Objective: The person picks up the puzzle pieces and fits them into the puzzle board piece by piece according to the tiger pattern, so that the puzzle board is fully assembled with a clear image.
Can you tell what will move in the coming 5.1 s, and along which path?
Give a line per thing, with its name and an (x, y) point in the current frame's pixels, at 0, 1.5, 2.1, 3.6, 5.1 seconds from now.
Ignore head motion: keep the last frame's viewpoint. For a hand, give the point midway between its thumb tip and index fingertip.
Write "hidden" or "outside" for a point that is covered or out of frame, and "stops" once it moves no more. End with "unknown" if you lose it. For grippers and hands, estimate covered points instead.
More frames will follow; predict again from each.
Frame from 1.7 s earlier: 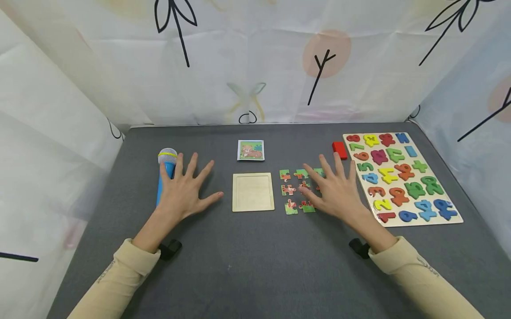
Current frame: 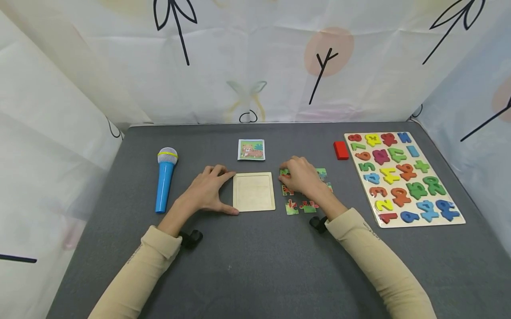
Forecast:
green and orange corner jigsaw piece: (285, 174) (243, 178) (242, 181) stops
right hand: (278, 175) (236, 180) (240, 181) (239, 181) (297, 172)

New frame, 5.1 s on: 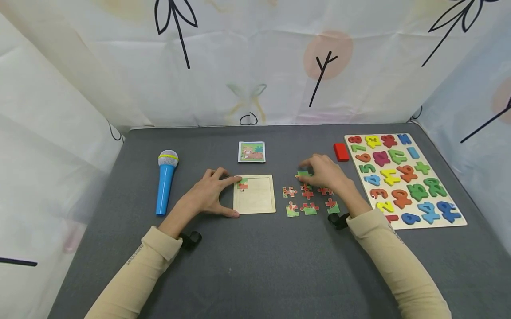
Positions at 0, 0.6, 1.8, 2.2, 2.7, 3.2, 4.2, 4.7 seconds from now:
green edge jigsaw piece: (303, 175) (302, 175) (267, 175) (255, 181) stops
right hand: (298, 174) (297, 177) (259, 178) (246, 183) stops

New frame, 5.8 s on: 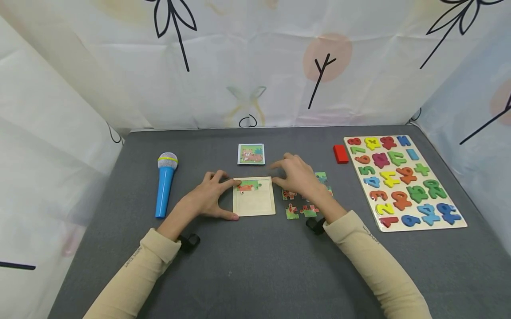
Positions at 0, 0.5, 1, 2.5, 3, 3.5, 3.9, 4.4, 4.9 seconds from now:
green corner jigsaw piece with blue leaves: (321, 176) (321, 176) (321, 176) (321, 177) (316, 174) (300, 174) (283, 176) (266, 182) (263, 183)
right hand: (271, 175) (299, 172) (316, 173) (314, 179) (309, 176) (293, 174) (275, 179) (258, 184) (255, 186)

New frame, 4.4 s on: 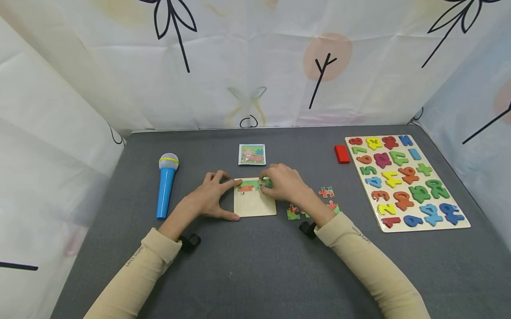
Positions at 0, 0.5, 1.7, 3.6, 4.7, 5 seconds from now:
tiger-face edge jigsaw piece: hidden hidden hidden (289, 193) (282, 193) (271, 192)
right hand: (259, 185) (256, 186) (258, 187) (283, 197) (277, 196) (266, 196)

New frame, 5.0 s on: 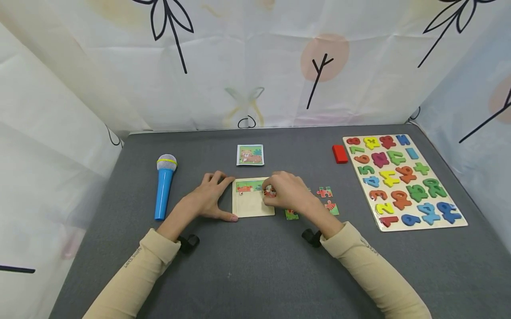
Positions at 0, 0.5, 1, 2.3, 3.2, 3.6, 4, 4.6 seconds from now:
tiger-face edge jigsaw piece: (269, 192) (248, 194) (241, 195) stops
right hand: (264, 196) (243, 199) (236, 199) (242, 197) (242, 198) (242, 197) (248, 193) (273, 185)

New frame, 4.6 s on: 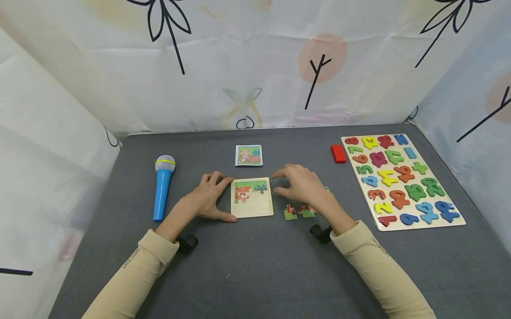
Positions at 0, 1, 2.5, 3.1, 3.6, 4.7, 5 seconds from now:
orange cross-shaped jigsaw piece: hidden (303, 191) (294, 189) (273, 187) (257, 191) (251, 193) (251, 194)
right hand: (272, 186) (298, 194) (287, 194) (266, 193) (249, 196) (244, 199) (245, 200)

